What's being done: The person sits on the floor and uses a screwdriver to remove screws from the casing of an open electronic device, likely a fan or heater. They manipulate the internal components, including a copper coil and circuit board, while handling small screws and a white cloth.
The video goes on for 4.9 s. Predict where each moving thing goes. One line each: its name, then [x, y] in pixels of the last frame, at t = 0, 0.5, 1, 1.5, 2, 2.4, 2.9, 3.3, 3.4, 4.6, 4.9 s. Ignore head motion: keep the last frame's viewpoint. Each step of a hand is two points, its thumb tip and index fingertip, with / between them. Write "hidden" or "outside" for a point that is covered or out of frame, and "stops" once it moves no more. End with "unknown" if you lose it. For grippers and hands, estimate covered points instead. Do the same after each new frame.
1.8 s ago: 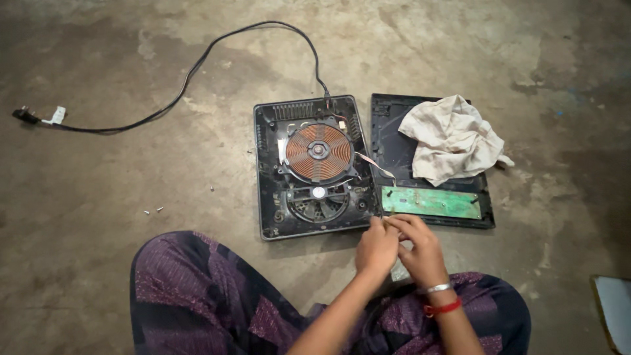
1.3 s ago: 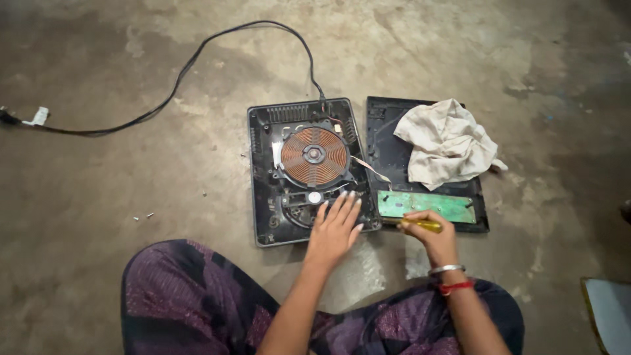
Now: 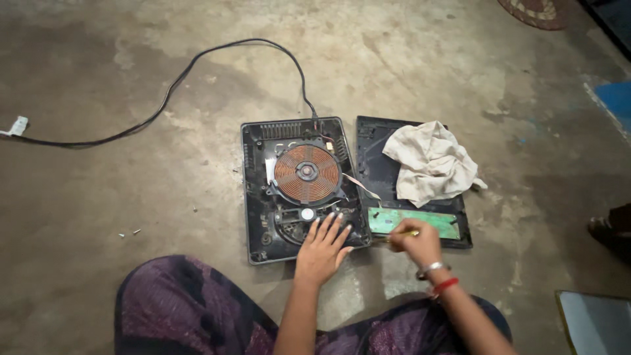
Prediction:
yellow screwdriver: [402, 235] [390, 251] [396, 241] [387, 235] [369, 220] [360, 215] [312, 242] [289, 233] [284, 231] [287, 237] [291, 245]
left hand: [351, 248]/[347, 226] [351, 247]/[346, 223] [351, 248]/[346, 224] [351, 247]/[345, 223] [352, 247]/[346, 223] [351, 247]/[346, 224] [255, 209]/[261, 200] [261, 216]/[259, 221] [258, 213]/[259, 217] [261, 209]/[257, 208] [265, 210]/[259, 211]
right hand: [391, 233]/[394, 233] [383, 252]/[386, 249] [387, 242]/[389, 241] [380, 236]/[383, 232] [374, 234]/[374, 228] [364, 235]/[363, 225] [313, 248]/[319, 245] [292, 237]/[290, 229] [291, 238]/[286, 232] [292, 243]/[293, 239] [295, 245]/[298, 244]

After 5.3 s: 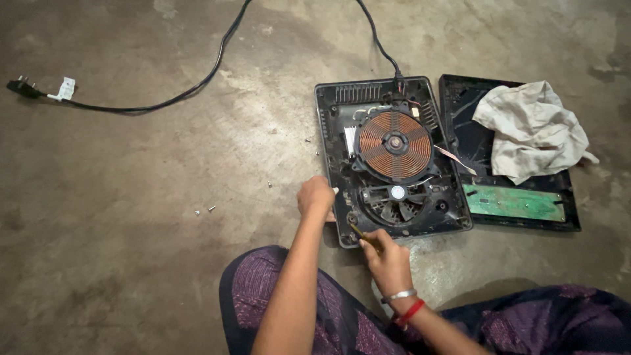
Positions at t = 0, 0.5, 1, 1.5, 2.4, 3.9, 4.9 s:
yellow screwdriver: [364, 237] [369, 232] [309, 201] [308, 202] [321, 204] [372, 184] [371, 194]
left hand: [334, 189]/[327, 189] [326, 187]/[327, 199] [243, 156]/[241, 147] [240, 159]/[231, 147] [280, 160]/[276, 149] [305, 156]/[309, 149] [256, 183]/[252, 183]
right hand: [364, 241]/[368, 238] [367, 236]/[372, 231] [316, 199]/[319, 193] [319, 219]/[313, 210] [336, 218]/[321, 203] [368, 196]/[372, 185] [367, 207]/[369, 197]

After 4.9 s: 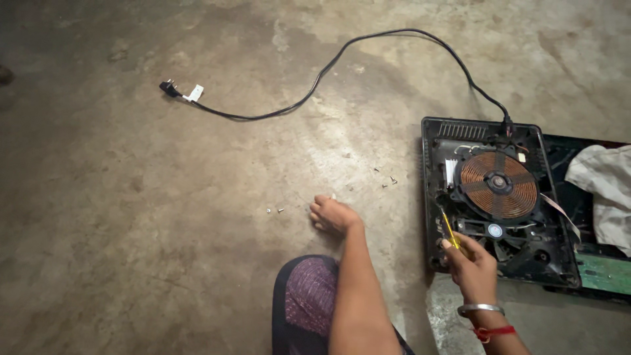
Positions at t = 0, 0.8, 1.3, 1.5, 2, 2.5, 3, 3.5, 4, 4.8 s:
yellow screwdriver: [451, 232] [445, 213] [434, 226] [440, 228] [454, 226] [442, 212] [445, 231] [441, 247] [460, 241] [389, 206]
black cooktop base with copper coil: [495, 199] [495, 199] [495, 199] [495, 199] [495, 199] [497, 189] [507, 206] [516, 214] [495, 202] [495, 202]
left hand: [330, 202]/[326, 201] [255, 225]/[255, 224] [269, 229]/[270, 224] [269, 227]/[270, 222] [267, 213]/[264, 211] [257, 215]/[252, 206] [304, 231]/[294, 209] [323, 217]/[304, 186] [393, 194]/[394, 184] [364, 183]/[364, 178]
right hand: [446, 244]/[447, 235] [447, 228]/[440, 221] [440, 242]/[433, 238] [446, 246]/[441, 239] [436, 241]/[460, 235] [446, 223]/[455, 214] [450, 245]/[459, 234] [448, 258]/[457, 250] [459, 262]/[460, 253] [383, 219]/[383, 227]

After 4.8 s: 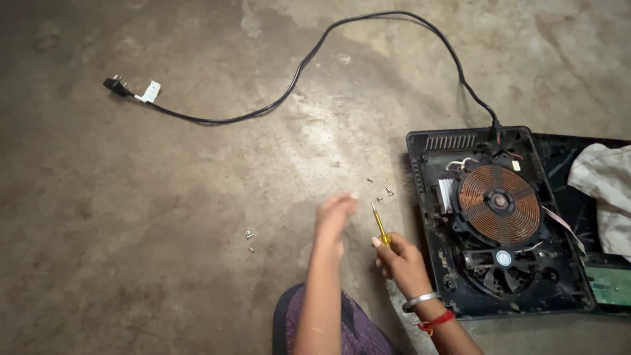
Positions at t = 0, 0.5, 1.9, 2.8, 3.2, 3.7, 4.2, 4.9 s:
yellow screwdriver: [382, 228] [408, 246] [466, 283] [467, 260] [484, 296] [468, 282] [464, 288] [466, 297]
black cooktop base with copper coil: [496, 221] [496, 221] [488, 220] [485, 218] stops
left hand: [353, 202]/[352, 195] [343, 197]/[341, 202] [415, 230]/[409, 205] [415, 229]/[409, 205] [416, 237]/[411, 218] [419, 250]/[416, 228] stops
right hand: [376, 243]/[376, 251] [405, 259]/[404, 267] [475, 291]/[474, 280] [470, 271]/[464, 264] [488, 303]/[486, 290] [479, 293]/[469, 285] [478, 305]/[467, 293] [472, 306]/[470, 294]

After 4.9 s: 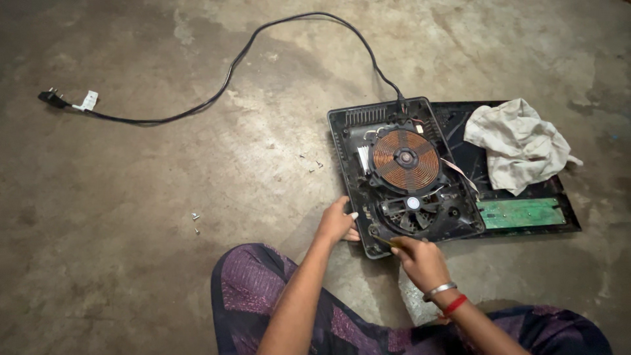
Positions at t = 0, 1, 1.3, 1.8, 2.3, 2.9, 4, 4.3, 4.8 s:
yellow screwdriver: [389, 243] [386, 244] [385, 245] [396, 242] [398, 236] [384, 243] [402, 226] [390, 221] [383, 224]
left hand: [356, 215]/[352, 198] [368, 230]/[370, 223] [367, 226]/[369, 221] [275, 176]/[279, 172] [323, 194]/[309, 182] [356, 216]/[356, 210] [359, 215]/[356, 208] stops
right hand: [394, 249]/[393, 240] [393, 252]/[392, 243] [393, 252]/[392, 244] [404, 250]/[402, 244] [402, 240]/[404, 234] [385, 247]/[391, 249] [400, 229]/[405, 222] [389, 226]/[393, 219] [388, 228]/[388, 220]

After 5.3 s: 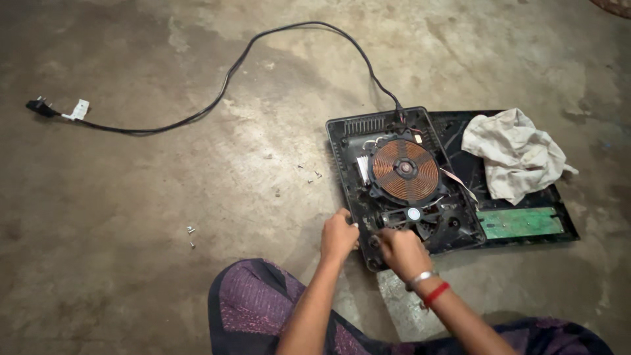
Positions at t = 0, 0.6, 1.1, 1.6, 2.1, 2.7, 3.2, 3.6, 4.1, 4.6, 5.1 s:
yellow screwdriver: [379, 235] [385, 237] [380, 236] [379, 239] [392, 254] [373, 240] [377, 240] [374, 245] [391, 253] [389, 259] [385, 224]
right hand: [383, 239]/[381, 234] [387, 243]/[383, 235] [391, 238]/[389, 237] [387, 249]/[384, 242] [394, 257]/[393, 253] [378, 254]/[379, 252] [381, 256]/[381, 250] [378, 258]/[378, 249] [393, 259]/[394, 254] [390, 262]/[390, 256] [386, 237]/[385, 235]

